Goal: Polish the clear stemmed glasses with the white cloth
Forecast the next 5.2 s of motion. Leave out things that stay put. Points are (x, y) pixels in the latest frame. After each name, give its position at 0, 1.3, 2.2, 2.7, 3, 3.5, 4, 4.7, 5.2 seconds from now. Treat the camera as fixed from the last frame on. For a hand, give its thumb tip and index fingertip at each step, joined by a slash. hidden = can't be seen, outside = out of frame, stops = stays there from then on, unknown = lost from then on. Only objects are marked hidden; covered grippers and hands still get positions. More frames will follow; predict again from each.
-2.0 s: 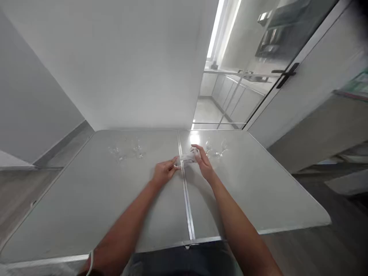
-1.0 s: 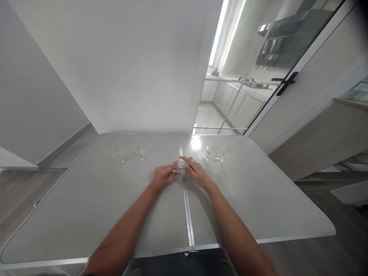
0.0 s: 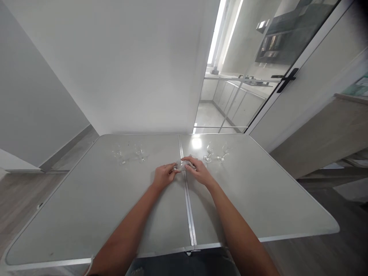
white cloth: (185, 164) (183, 166) (185, 166) (187, 164) (186, 164) (184, 165) (180, 167) (178, 170) (176, 180)
clear stemmed glass: (180, 166) (182, 169) (185, 167) (187, 166) (188, 165) (186, 167) (178, 162) (175, 167) (173, 164)
left hand: (179, 171)/(177, 166) (177, 175)/(182, 180) (182, 174)/(176, 182) (184, 175)/(179, 181) (184, 175)/(179, 181) (184, 172)/(181, 179) (179, 173)/(178, 176) (171, 162)/(174, 156) (171, 163)/(174, 156)
right hand: (186, 165)/(181, 161) (187, 172)/(181, 163) (183, 171)/(188, 154) (186, 168)/(191, 154) (186, 169)/(191, 156) (186, 166)/(185, 163) (178, 169)/(179, 161) (178, 168)/(177, 165) (175, 172)/(175, 172)

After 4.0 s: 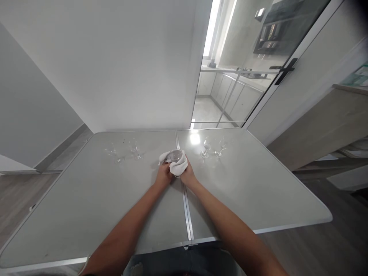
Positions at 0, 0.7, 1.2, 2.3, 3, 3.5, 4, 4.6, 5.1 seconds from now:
white cloth: (176, 163) (174, 166) (172, 177) (174, 170) (176, 177) (173, 174) (194, 156) (184, 158) (183, 162)
clear stemmed glass: (175, 159) (171, 163) (169, 160) (170, 160) (172, 160) (170, 160) (168, 158) (166, 156) (171, 160)
left hand: (176, 169)/(175, 172) (167, 158)/(170, 152) (167, 160)/(170, 153) (168, 160)/(167, 152) (171, 163)/(172, 153) (168, 162)/(169, 152) (164, 158)/(163, 150) (166, 158)/(161, 151) (173, 164)/(168, 153)
right hand: (174, 165)/(176, 157) (174, 164)/(174, 161) (172, 169)/(171, 168) (174, 166)/(174, 167) (174, 168)/(178, 172) (174, 168)/(176, 170) (196, 157)/(195, 150) (188, 158)/(189, 160) (189, 151)/(186, 156)

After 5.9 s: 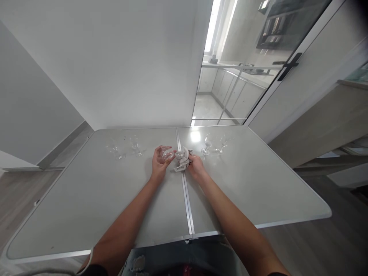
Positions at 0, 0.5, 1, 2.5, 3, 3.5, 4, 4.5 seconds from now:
white cloth: (182, 160) (189, 166) (202, 168) (236, 159) (244, 165) (208, 158) (167, 150) (172, 169)
clear stemmed glass: (170, 154) (170, 154) (174, 159) (238, 147) stops
clear stemmed glass: (136, 146) (136, 146) (136, 146) (136, 146) (136, 146) (136, 146) (140, 148) (159, 153)
left hand: (172, 158)/(166, 149) (172, 157)/(164, 148) (178, 165)/(172, 150) (172, 156)/(175, 156) (172, 157)/(175, 159) (164, 153)/(168, 155) (161, 153)/(166, 154) (153, 150)/(158, 147)
right hand: (186, 151)/(185, 155) (190, 155)/(188, 155) (180, 162)/(179, 161) (234, 149)/(236, 149) (242, 156)/(244, 155) (165, 143)/(163, 139) (141, 143)/(142, 145) (167, 156)/(168, 158)

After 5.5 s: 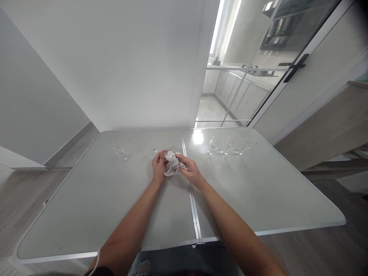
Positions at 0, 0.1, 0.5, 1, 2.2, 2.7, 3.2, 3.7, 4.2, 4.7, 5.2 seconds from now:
white cloth: (173, 163) (170, 165) (175, 162) (175, 162) (175, 161) (180, 160) (186, 158) (187, 157) (192, 154) (187, 155) (186, 155)
clear stemmed glass: (166, 156) (164, 156) (168, 156) (169, 155) (170, 157) (173, 158) (178, 158) (182, 156) (186, 156) (184, 154) (185, 158)
left hand: (163, 152)/(168, 152) (162, 152)/(168, 152) (170, 155)/(170, 150) (170, 156)/(170, 151) (166, 152)/(170, 153) (171, 156)/(169, 155) (163, 152)/(172, 150) (173, 155)/(170, 159) (180, 161)/(180, 163) (181, 160)/(180, 169) (183, 163)/(180, 171)
right hand: (177, 168)/(173, 155) (174, 169)/(171, 159) (177, 166)/(185, 159) (181, 163)/(181, 149) (176, 167)/(172, 155) (179, 161)/(182, 147) (190, 159)/(186, 149) (189, 156)/(190, 144) (196, 150)/(195, 143) (189, 153)/(182, 151) (182, 158)/(191, 143)

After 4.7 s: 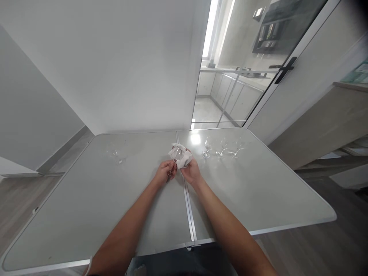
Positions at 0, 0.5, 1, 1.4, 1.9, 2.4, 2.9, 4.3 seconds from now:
white cloth: (182, 156) (180, 156) (180, 161) (178, 163) (181, 159) (184, 159) (189, 155) (171, 167)
clear stemmed glass: (178, 156) (179, 159) (182, 157) (185, 158) (190, 155) (190, 156) (186, 159) (170, 158)
left hand: (175, 162)/(175, 170) (178, 165)/(176, 172) (179, 167)/(176, 176) (179, 166)/(180, 169) (182, 166)/(182, 165) (180, 164)/(182, 164) (183, 171)/(182, 164) (168, 159)/(169, 151)
right hand: (183, 155)/(177, 152) (177, 159)/(186, 145) (177, 162)/(174, 161) (174, 159)/(177, 158) (183, 154)/(179, 157) (186, 155)/(189, 153) (198, 149)/(193, 149) (168, 173)/(168, 162)

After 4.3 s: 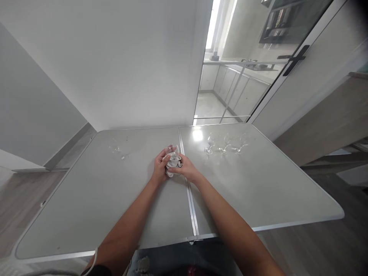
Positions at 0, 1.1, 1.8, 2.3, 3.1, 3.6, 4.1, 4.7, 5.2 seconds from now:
clear stemmed glass: (172, 154) (168, 154) (169, 153) (166, 154) (163, 157) (162, 157) (157, 154) (157, 155) (161, 155)
left hand: (170, 155)/(171, 147) (169, 154)/(167, 147) (169, 154)/(168, 147) (167, 153)/(166, 147) (172, 156)/(168, 154) (171, 155)/(166, 154) (167, 153)/(162, 153) (167, 153)/(163, 153) (169, 153)/(164, 149)
right hand: (170, 169)/(170, 158) (173, 162)/(175, 161) (176, 156)/(175, 159) (171, 164)/(171, 159) (177, 155)/(176, 156) (177, 154)/(176, 153) (175, 156)/(175, 154) (175, 156)/(175, 155) (179, 154)/(178, 163)

